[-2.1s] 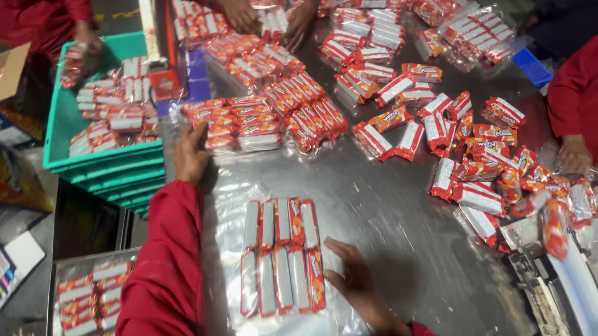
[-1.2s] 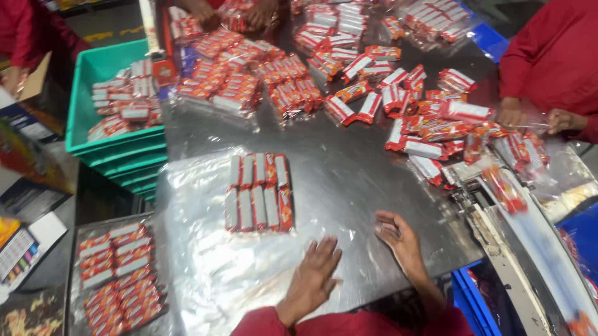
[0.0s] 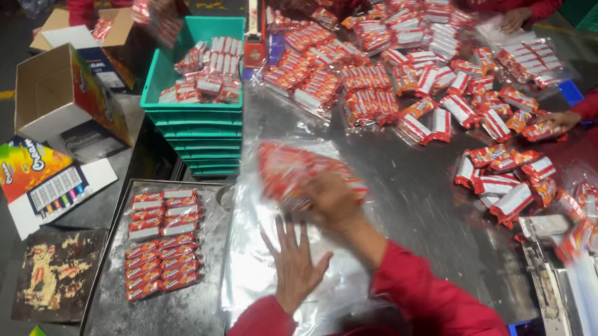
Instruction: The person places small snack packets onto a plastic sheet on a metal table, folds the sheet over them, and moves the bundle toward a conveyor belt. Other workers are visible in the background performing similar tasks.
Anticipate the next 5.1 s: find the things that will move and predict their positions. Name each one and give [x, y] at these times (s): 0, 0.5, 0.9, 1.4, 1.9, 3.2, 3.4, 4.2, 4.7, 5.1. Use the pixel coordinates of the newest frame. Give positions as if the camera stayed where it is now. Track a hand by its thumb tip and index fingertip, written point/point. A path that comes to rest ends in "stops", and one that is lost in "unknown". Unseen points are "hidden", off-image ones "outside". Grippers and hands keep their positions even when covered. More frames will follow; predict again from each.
filled clear bag of snack packets: [304, 177] [288, 201] stops
clear plastic bag: hidden [347, 245] [390, 260] [349, 222] [341, 225] [382, 219] [401, 234] [457, 246] [465, 245] [470, 245]
bunch of red snack packets: hidden hidden hidden hidden hidden [395, 241] [399, 265] [426, 233] stops
bunch of red snack packets: hidden hidden hidden hidden hidden hidden hidden hidden outside [527, 293]
left hand: [330, 257]/[304, 225] [351, 284]/[346, 264] [357, 265]/[355, 261] [361, 264]/[357, 259] [363, 267]/[358, 263] [375, 233]/[378, 228] [391, 246]/[398, 230] [426, 283]/[444, 268] [424, 282]/[448, 265] [427, 288]/[453, 262]
right hand: [306, 206]/[304, 186] [382, 261]/[372, 245] [454, 299]/[453, 286] [520, 211]/[574, 197] [559, 255]/[571, 238] [408, 270]/[431, 244] [439, 281]/[439, 255] [484, 289]/[495, 269] [576, 308]/outside [447, 288]/[474, 277]

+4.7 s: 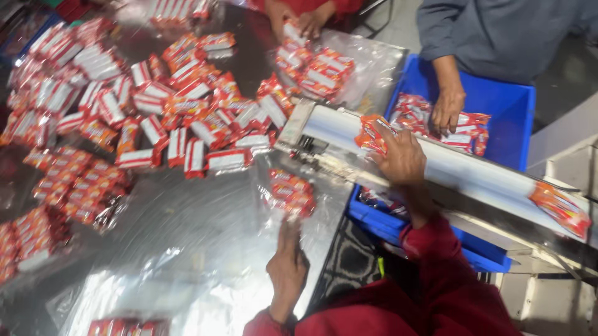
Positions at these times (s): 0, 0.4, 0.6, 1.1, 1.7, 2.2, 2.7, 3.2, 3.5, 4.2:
clear plastic bag: [288, 196] [286, 197] [280, 201] [270, 217] [271, 215] [244, 219] [227, 220] [212, 225] [217, 226] [222, 228]
bunch of red snack packets: [291, 193] [291, 193] [291, 193] [291, 193] [291, 193] [246, 195] [192, 214] stops
bunch of red snack packets: [376, 136] [304, 231] [296, 242] [264, 249] [268, 257] [214, 241] [183, 247] stops
bunch of red snack packets: hidden hidden hidden hidden hidden hidden [326, 121] [330, 114] [405, 145] [304, 248]
left hand: [295, 254]/[293, 224] [297, 259]/[287, 226] [297, 265]/[283, 227] [305, 272]/[297, 231] [304, 266]/[294, 232] [315, 269]/[311, 231] [277, 237]/[273, 210] [266, 255]/[252, 219] [264, 260]/[245, 229] [276, 265]/[257, 232]
right hand: [367, 163]/[372, 135] [307, 242]/[313, 210] [326, 252]/[318, 232] [322, 259]/[304, 240] [306, 239]/[298, 216] [258, 239]/[254, 220] [293, 147]/[297, 118] [338, 131]/[336, 102] [421, 164]/[417, 132] [333, 245]/[314, 225]

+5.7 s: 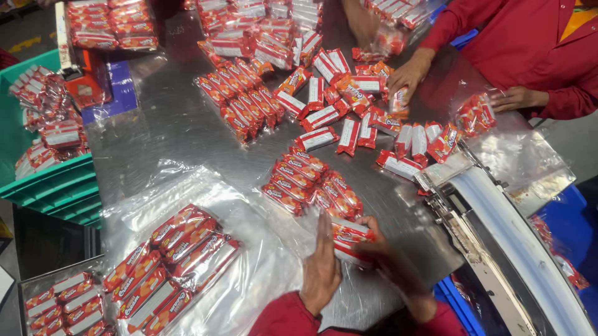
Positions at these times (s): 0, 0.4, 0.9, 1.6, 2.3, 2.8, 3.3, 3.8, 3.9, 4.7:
clear plastic bag: [313, 191] [297, 194] [241, 158] stops
clear plastic bag: hidden hidden hidden [333, 258] [324, 255] [325, 250] [291, 224] [321, 241] [316, 233] [324, 223]
bunch of red snack packets: [336, 198] [320, 190] [263, 166] [263, 166] [263, 166] hidden hidden hidden hidden hidden
bunch of red snack packets: [351, 241] [312, 222] [232, 181] [232, 181] [232, 181] hidden hidden hidden hidden hidden
bunch of red snack packets: hidden hidden hidden [363, 108] [373, 185] [400, 261] [336, 254] [324, 238] [317, 231] [321, 220]
left hand: [332, 260]/[326, 217] [331, 258]/[341, 223] [325, 275]/[308, 243] [353, 293]/[343, 283] [336, 293]/[339, 288] [324, 292]/[328, 289] [290, 243]/[293, 243] [340, 300]/[353, 276] [334, 287]/[340, 277] [331, 285]/[331, 256]
right hand: [350, 248]/[352, 226] [337, 241]/[339, 226] [346, 174]/[346, 154] [367, 127]/[376, 100] [384, 210]/[373, 168] [378, 279]/[395, 233] [332, 281]/[355, 240] [333, 255]/[343, 228] [333, 247]/[338, 228] [326, 190]/[311, 161]

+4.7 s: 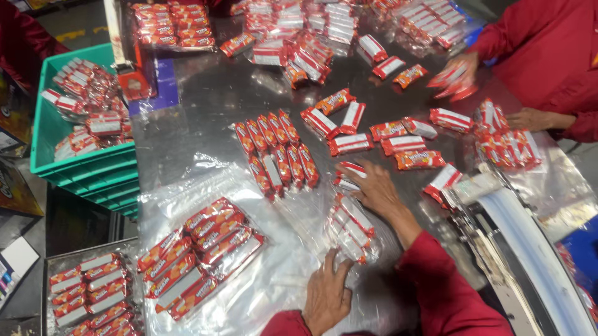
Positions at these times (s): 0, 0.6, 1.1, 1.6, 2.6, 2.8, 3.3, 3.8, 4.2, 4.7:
clear plastic bag: [348, 229] [347, 218] [336, 208] [333, 215] [342, 210] [343, 209] [337, 212] [340, 218] [348, 213] [348, 216]
bunch of red snack packets: [351, 227] [351, 227] [349, 196] [348, 192] [348, 192] [348, 192] [348, 192] hidden hidden hidden
bunch of red snack packets: [350, 176] [350, 256] [320, 215] [321, 211] [321, 211] [321, 211] [321, 211] hidden hidden hidden
bunch of red snack packets: hidden hidden hidden [435, 169] [346, 121] [355, 133] [377, 274] [374, 226] stops
bunch of red snack packets: hidden hidden hidden hidden hidden hidden hidden [340, 114] [329, 101] [403, 189]
left hand: [344, 291]/[350, 262] [337, 291]/[344, 252] [353, 285]/[373, 253] [339, 270]/[343, 233] [347, 270]/[353, 234] [343, 265]/[351, 235] [350, 286]/[361, 243] [360, 264]/[361, 233] [364, 263]/[366, 239] [357, 275]/[373, 249]
right hand: [352, 196]/[343, 166] [344, 272]/[354, 238] [350, 248]/[347, 236] [421, 179]/[433, 172] [353, 147]/[358, 120] [364, 166]/[359, 130] [384, 278]/[381, 252] [378, 198]/[385, 185] [328, 130]/[338, 92] [388, 205]/[400, 185]

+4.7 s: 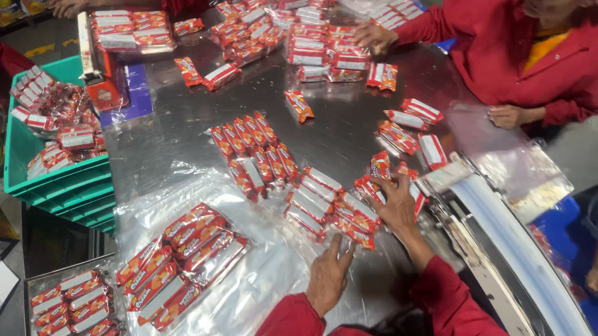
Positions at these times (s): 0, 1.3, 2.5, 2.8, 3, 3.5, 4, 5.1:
clear plastic bag: [329, 213] [332, 214] [275, 143] stops
clear plastic bag: hidden hidden [308, 243] [319, 247] [322, 249] [319, 249] [318, 264] [319, 269]
bunch of red snack packets: [376, 182] [348, 254] [265, 164] [265, 164] [265, 164] [265, 164] hidden hidden
bunch of red snack packets: hidden [421, 216] [388, 195] [381, 155] [379, 144] [368, 144] [405, 259] [438, 282]
left hand: [340, 269]/[353, 243] [341, 286]/[348, 242] [324, 278]/[325, 272] [336, 286]/[333, 279] [343, 291]/[337, 282] [334, 287]/[338, 284] [332, 298]/[333, 295] [329, 296]/[328, 293]
right hand: [364, 198]/[373, 178] [347, 277]/[354, 251] [390, 210]/[395, 191] [367, 169]/[379, 151] [378, 154]/[390, 136] [375, 168]/[381, 134] [428, 269]/[386, 246] [464, 282]/[410, 262]

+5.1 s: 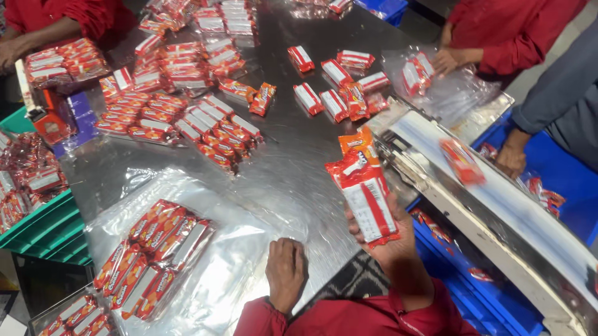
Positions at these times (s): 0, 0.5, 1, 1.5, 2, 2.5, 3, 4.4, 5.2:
clear plastic bag: [285, 229] [262, 225] [291, 217] [297, 203] [311, 197] [316, 201] [313, 189] [268, 189] [285, 188]
bunch of red snack packets: [364, 198] [291, 229] [314, 242] [313, 206] [322, 196] [322, 196] [322, 196] [272, 172] [289, 172]
bunch of red snack packets: hidden hidden hidden hidden [418, 146] [404, 134] [339, 239] [254, 194] [267, 196]
left hand: [299, 249]/[298, 247] [274, 232]/[270, 223] [293, 251]/[281, 216] [306, 263]/[309, 237] [314, 254]/[321, 221] [321, 256]/[318, 228] [316, 243]/[308, 211] [297, 235]/[295, 198] [301, 248]/[311, 215]
right hand: [395, 194]/[353, 195] [292, 247]/[304, 209] [316, 234]/[310, 233] [302, 218]/[320, 198] [412, 165]/[421, 144] [405, 137]/[404, 118] [342, 235]/[335, 217] [309, 239]/[303, 215] [371, 115]/[385, 91]

